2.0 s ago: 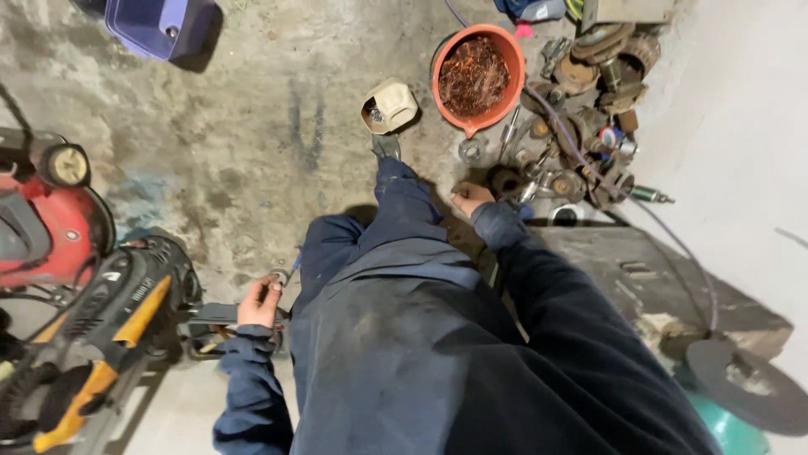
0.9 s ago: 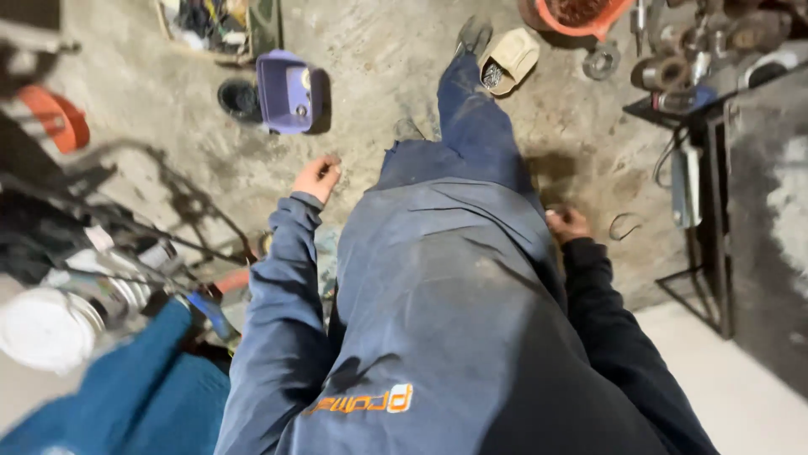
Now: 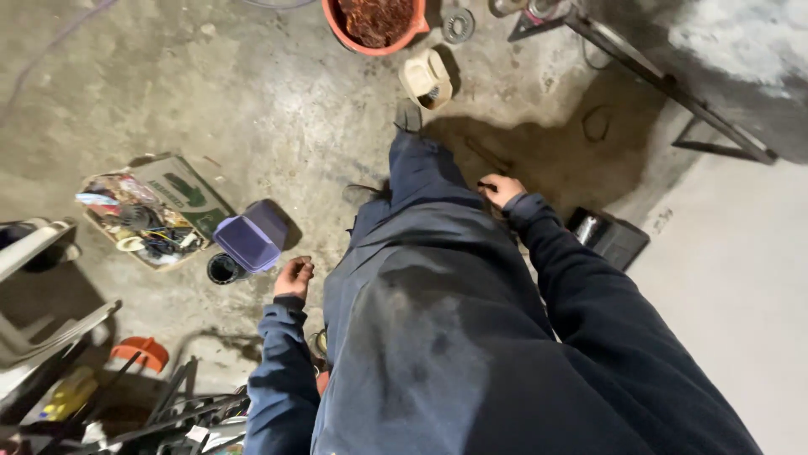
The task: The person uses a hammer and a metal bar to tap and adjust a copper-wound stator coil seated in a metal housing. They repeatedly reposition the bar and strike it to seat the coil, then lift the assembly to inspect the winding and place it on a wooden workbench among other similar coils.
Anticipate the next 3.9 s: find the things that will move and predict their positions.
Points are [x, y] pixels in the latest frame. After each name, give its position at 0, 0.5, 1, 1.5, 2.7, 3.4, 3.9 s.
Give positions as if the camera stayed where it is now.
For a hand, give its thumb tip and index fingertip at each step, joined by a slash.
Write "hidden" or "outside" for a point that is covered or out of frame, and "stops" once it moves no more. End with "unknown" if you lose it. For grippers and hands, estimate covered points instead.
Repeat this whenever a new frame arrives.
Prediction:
left hand: [308, 264]/[308, 258] [334, 181]/[330, 169] [249, 132]/[253, 126] [219, 63]/[223, 57] [481, 41]/[484, 48] [686, 112]/[679, 110] outside
right hand: [480, 189]/[480, 181] [513, 74]/[511, 71] [463, 164]/[468, 163] [448, 171]/[453, 168] [546, 209]/[542, 210] [558, 222]/[551, 223] [634, 283]/[628, 278]

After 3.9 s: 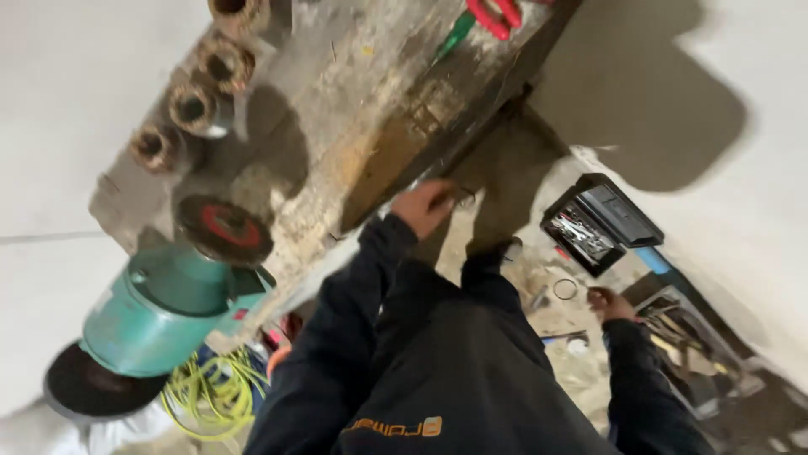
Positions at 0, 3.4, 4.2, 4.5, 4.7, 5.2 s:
left hand: [449, 210]/[448, 192] outside outside outside outside outside

